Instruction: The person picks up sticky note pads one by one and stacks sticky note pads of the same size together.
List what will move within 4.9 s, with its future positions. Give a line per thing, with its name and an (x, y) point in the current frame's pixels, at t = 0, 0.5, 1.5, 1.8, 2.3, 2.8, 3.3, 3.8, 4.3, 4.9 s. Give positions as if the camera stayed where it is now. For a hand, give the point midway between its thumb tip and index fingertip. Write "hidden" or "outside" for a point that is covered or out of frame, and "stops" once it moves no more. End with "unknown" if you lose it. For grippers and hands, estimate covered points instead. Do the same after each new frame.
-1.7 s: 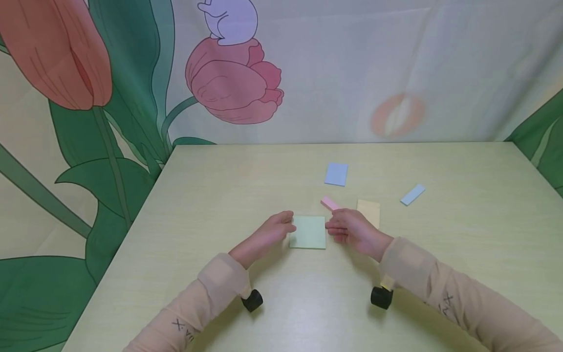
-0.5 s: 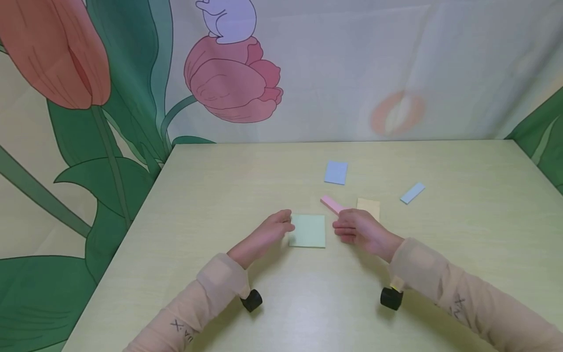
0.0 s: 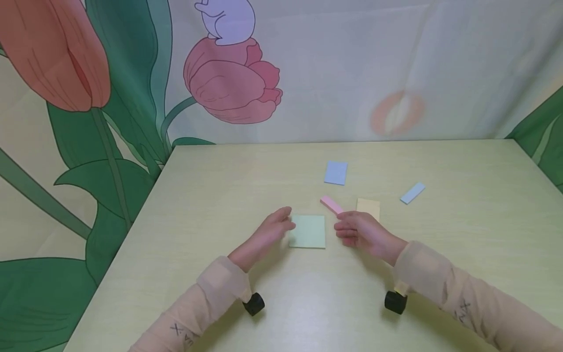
yellow rectangular sticky note pad: (368, 212) (368, 212) (368, 212) (368, 213) (369, 211) (367, 214) (367, 222) (366, 228) (366, 229) (364, 232)
left hand: (286, 211) (307, 212) (342, 219) (346, 216) (346, 214) (346, 217) (347, 226) (344, 230) (342, 221) (344, 223)
right hand: (327, 213) (337, 211) (355, 206) (361, 203) (363, 202) (364, 205) (364, 211) (363, 219) (361, 220) (360, 223)

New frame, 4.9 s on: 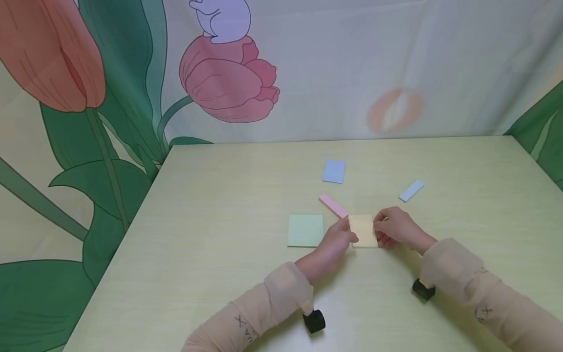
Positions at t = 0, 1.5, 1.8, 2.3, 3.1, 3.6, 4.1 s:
left hand: (342, 221) (331, 239) (330, 240) (332, 225) (319, 191) (316, 194) (312, 186)
right hand: (358, 221) (355, 229) (354, 230) (351, 217) (340, 194) (337, 176) (336, 167)

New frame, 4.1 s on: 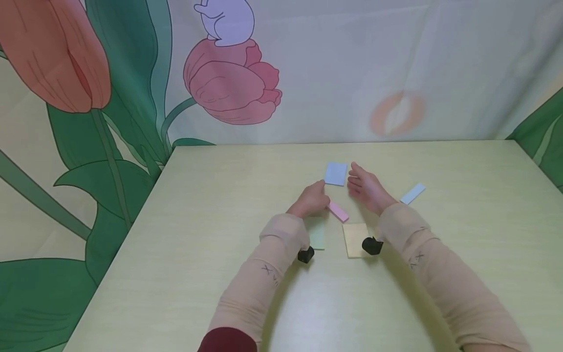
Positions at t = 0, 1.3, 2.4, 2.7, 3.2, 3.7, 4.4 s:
blue rectangular sticky note pad: (335, 174) (342, 182) (344, 185) (346, 188) (349, 193) (350, 197) (352, 197)
left hand: (314, 188) (321, 196) (325, 194) (328, 199) (334, 206) (333, 207) (324, 200)
right hand: (337, 170) (345, 176) (346, 184) (349, 187) (353, 190) (356, 191) (346, 205)

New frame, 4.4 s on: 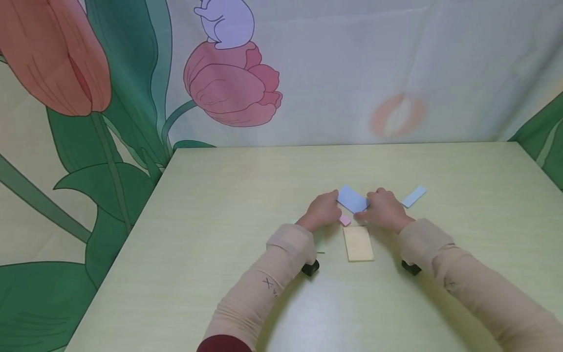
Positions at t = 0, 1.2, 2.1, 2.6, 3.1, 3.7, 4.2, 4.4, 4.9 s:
blue rectangular sticky note pad: (353, 199) (357, 197) (360, 220) (363, 232) (365, 238) stops
left hand: (325, 202) (312, 195) (314, 207) (320, 215) (326, 231) (329, 240) (328, 240) stops
right hand: (347, 208) (351, 209) (356, 229) (359, 239) (361, 244) (358, 246) (357, 244) (361, 233) (363, 233)

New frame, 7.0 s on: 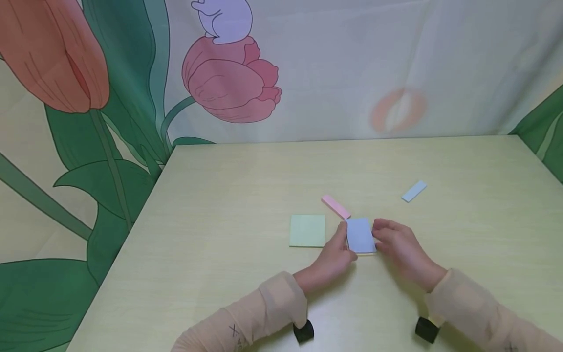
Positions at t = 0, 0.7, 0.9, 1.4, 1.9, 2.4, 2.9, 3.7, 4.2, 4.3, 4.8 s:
left hand: (338, 230) (335, 226) (334, 228) (335, 242) (336, 239) (336, 231) (337, 230) (337, 234) (338, 237) (337, 238) (336, 230)
right hand: (359, 220) (356, 226) (355, 228) (357, 239) (357, 237) (357, 227) (356, 227) (357, 229) (357, 230) (357, 229) (358, 222)

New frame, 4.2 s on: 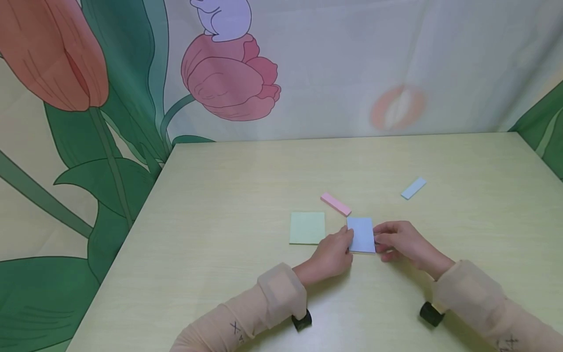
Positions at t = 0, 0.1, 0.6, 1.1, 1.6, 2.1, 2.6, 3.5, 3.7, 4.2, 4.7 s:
left hand: (337, 234) (337, 235) (335, 228) (336, 227) (334, 233) (336, 236) (336, 237) (336, 238) (334, 239) (329, 247) (324, 230)
right hand: (357, 227) (357, 226) (357, 220) (358, 220) (357, 226) (358, 227) (357, 229) (359, 228) (358, 220) (342, 205) (335, 200)

